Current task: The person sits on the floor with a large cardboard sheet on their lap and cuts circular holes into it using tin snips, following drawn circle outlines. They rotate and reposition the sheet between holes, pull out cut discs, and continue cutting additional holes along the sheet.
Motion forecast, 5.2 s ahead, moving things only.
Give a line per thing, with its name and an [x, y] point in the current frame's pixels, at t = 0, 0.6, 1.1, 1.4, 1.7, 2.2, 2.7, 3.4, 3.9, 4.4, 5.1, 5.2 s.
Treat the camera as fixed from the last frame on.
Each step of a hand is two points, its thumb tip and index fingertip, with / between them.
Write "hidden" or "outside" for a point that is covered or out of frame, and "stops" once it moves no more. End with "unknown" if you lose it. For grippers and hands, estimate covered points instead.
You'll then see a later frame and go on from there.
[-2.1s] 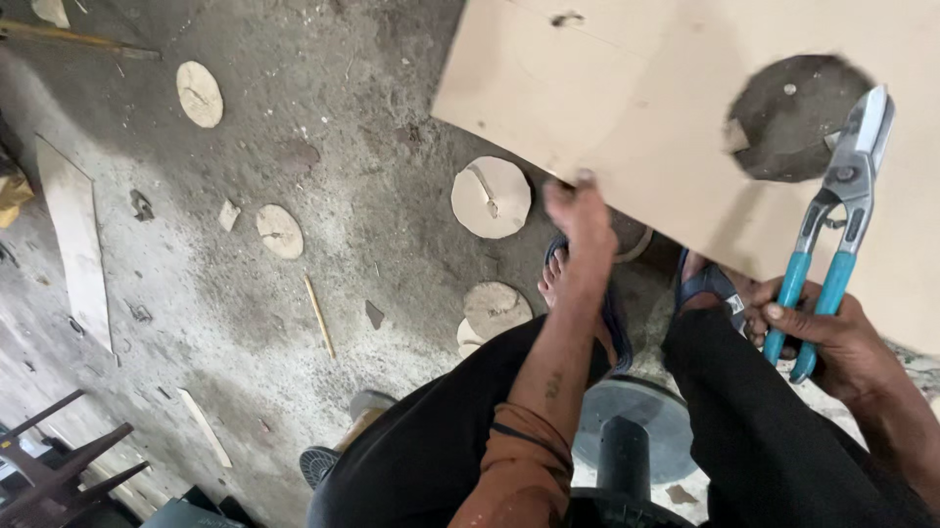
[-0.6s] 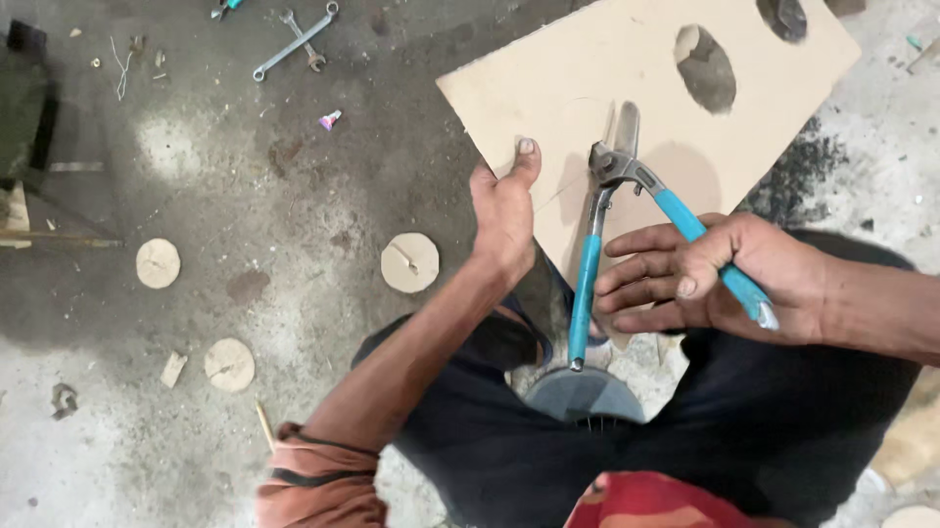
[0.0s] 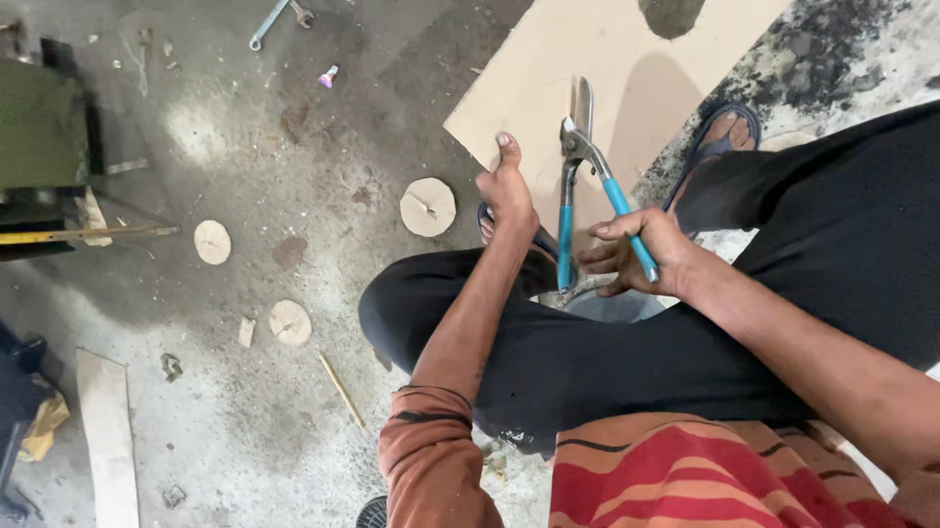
cardboard sheet with circular holes: [632, 81] [616, 65] [607, 78] [610, 73] [604, 85] [627, 36] [679, 2] [625, 33] [576, 61] [565, 69] [579, 71] [579, 72]
tin snips with teal handles: [590, 169] [588, 135] [569, 143] [569, 141] [568, 151] [591, 113] [585, 38] [576, 58] [541, 77] [532, 86] stops
left hand: [507, 133]/[516, 153] [509, 116]/[516, 148] [491, 112]/[506, 118] [491, 110]/[505, 113] [486, 120]/[499, 139] [556, 121]/[550, 130] [559, 14]/[556, 9] [556, 110]/[559, 119] [519, 130]/[517, 128] [509, 134]/[501, 129] [484, 123]/[476, 108] [486, 126]/[475, 111]
right hand: [601, 229]/[584, 235] [608, 148]/[608, 158] [598, 196]/[557, 214] [581, 222]/[543, 218] [567, 239]/[556, 223] [589, 211]/[584, 194] [582, 95]/[566, 89] [574, 120]/[546, 115] [563, 104]/[534, 131] [551, 128]/[529, 136] [563, 125]/[546, 134] [561, 136]/[543, 137]

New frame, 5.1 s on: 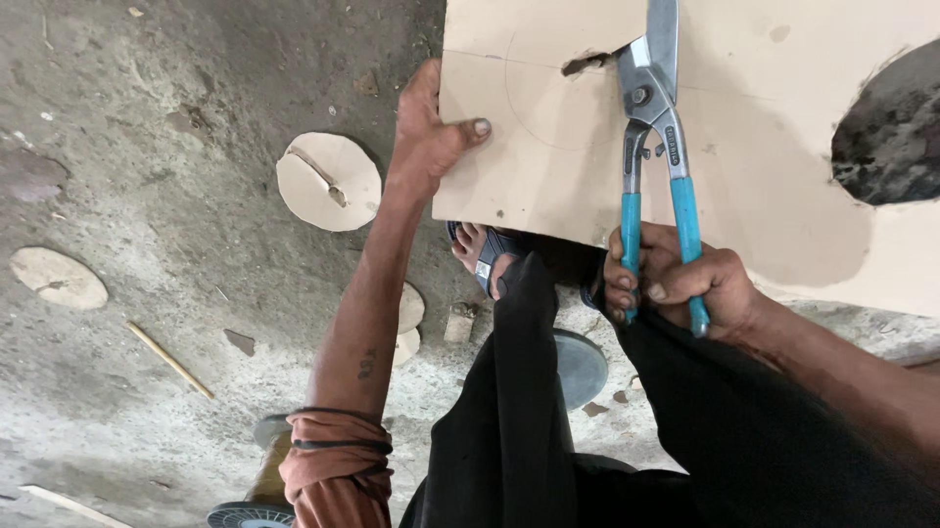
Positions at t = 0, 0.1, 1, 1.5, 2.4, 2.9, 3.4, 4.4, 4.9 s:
cardboard sheet with circular holes: [720, 132] [712, 124] [677, 102] [683, 106] [720, 150] [694, 141] [665, 131] [671, 116] [702, 103]
tin snips with teal handles: [656, 147] [635, 139] [621, 121] [623, 127] [658, 150] [630, 128] [609, 95] [641, 72] [655, 76]
left hand: [482, 126]/[471, 79] [481, 127]/[465, 79] [468, 60]/[445, 54] [464, 62]/[443, 57] [489, 13]/[475, 32] unknown
right hand: [675, 300]/[615, 255] [651, 293]/[602, 248] [643, 127]/[588, 168] [654, 187]/[593, 214] [672, 299]/[636, 272] [614, 251]/[613, 239] [593, 223]/[571, 197] [669, 190]/[597, 176] [653, 203]/[642, 189]

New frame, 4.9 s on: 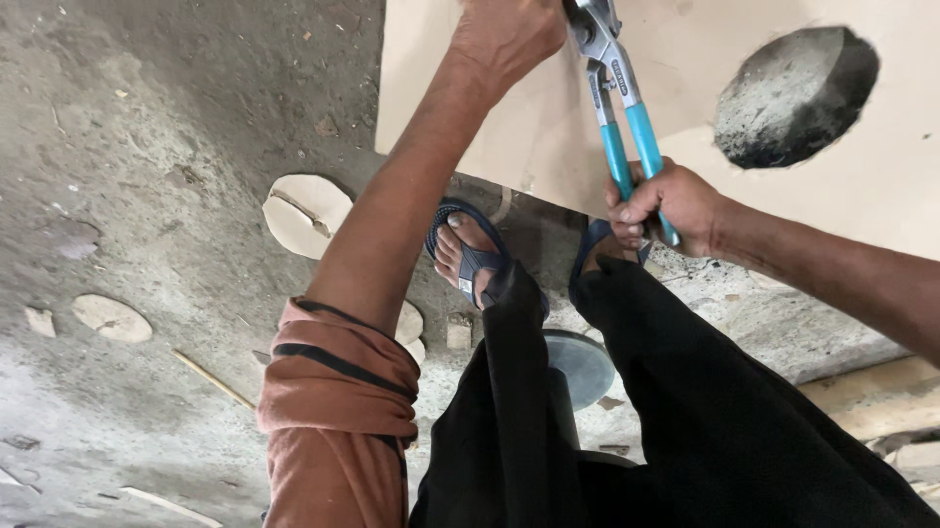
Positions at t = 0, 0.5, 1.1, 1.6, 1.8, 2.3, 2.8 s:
cardboard sheet with circular holes: [676, 103] [701, 79] hidden hidden hidden hidden hidden
tin snips with teal handles: [614, 88] [634, 68] hidden hidden outside outside outside
left hand: [536, 5]/[533, 6] [535, 20]/outside unknown

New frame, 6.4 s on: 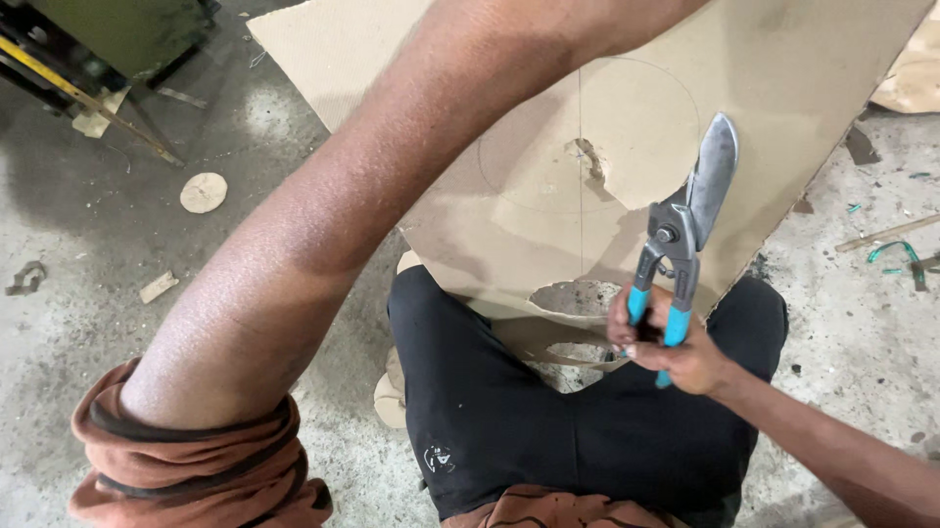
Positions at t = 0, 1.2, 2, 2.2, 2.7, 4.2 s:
cardboard sheet with circular holes: hidden [631, 155] [644, 202] [632, 191] [623, 202] [578, 189]
tin snips with teal handles: [676, 249] [751, 270] [671, 317] [655, 337] [659, 331] [712, 284]
right hand: [636, 365]/[629, 328] [752, 399]/[732, 357] [658, 412]/[642, 354] [631, 440]/[638, 396] [650, 416]/[643, 408] [687, 386]/[683, 351]

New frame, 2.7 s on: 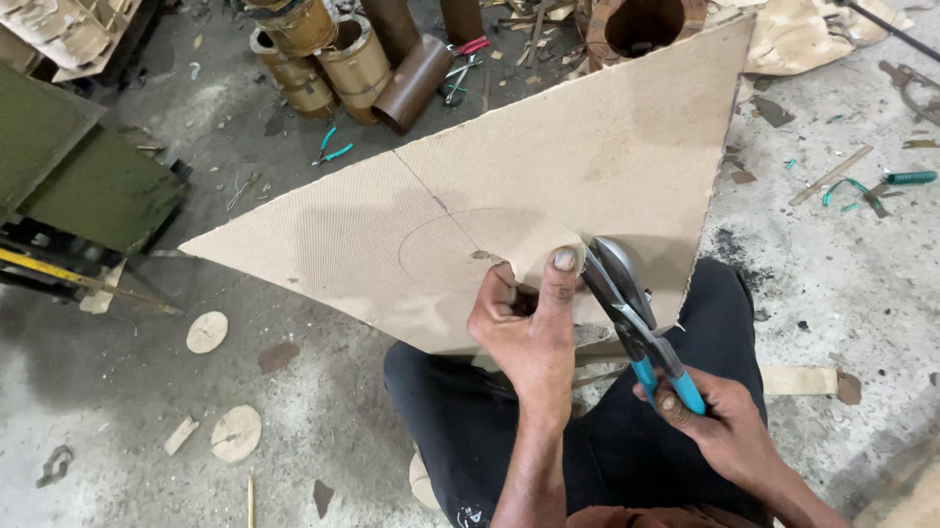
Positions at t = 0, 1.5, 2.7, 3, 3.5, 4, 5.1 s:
cardboard sheet with circular holes: [529, 220] [490, 222] [471, 223] [484, 224] [488, 217] stops
tin snips with teal handles: [636, 323] [651, 264] [656, 253] [668, 239] [702, 209] [747, 173] [781, 137]
left hand: [566, 254]/[555, 284] [555, 242]/[532, 305] [533, 244]/[516, 300] [547, 248]/[522, 303] [552, 240]/[524, 291] [557, 240]/[536, 283] [560, 261]/[548, 294]
right hand: [656, 404]/[649, 399] [666, 361]/[655, 332] [682, 364]/[673, 340] [705, 352]/[684, 322] [779, 312]/[733, 270] [853, 286]/[838, 248] [888, 262]/[855, 225]

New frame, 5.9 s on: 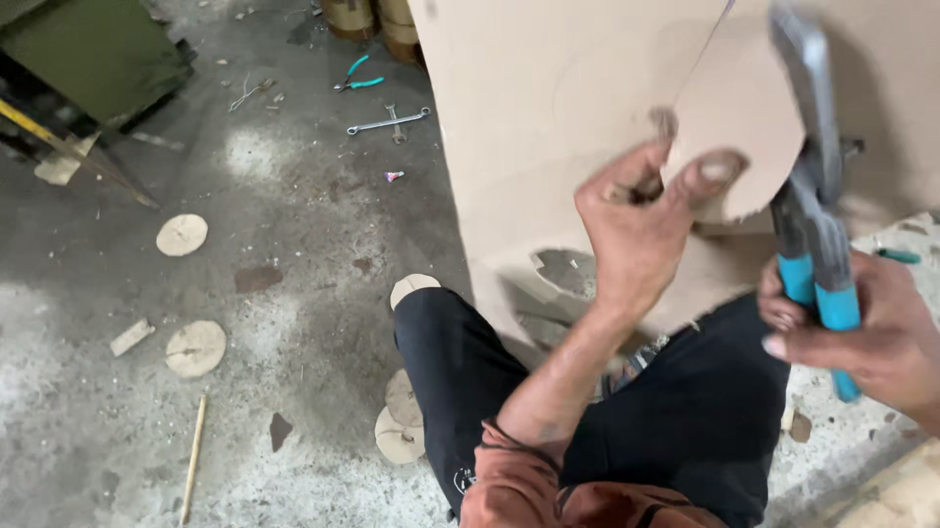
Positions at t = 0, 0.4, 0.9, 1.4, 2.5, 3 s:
cardboard sheet with circular holes: [646, 161] [543, 22] [464, 234] [443, 291] stops
tin snips with teal handles: [815, 205] [758, 140] [540, 236] [539, 289] [555, 303] [594, 296]
left hand: [726, 150]/[709, 158] [779, 5]/[727, 15] [524, 210]/[516, 221] [522, 264]/[506, 275] [533, 269]/[523, 275] [542, 265]/[533, 269]
right hand: [783, 348]/[784, 298] [646, 260]/[643, 219] [527, 270]/[523, 266] [531, 320]/[518, 324] [548, 345]/[552, 346] [619, 331]/[596, 330]

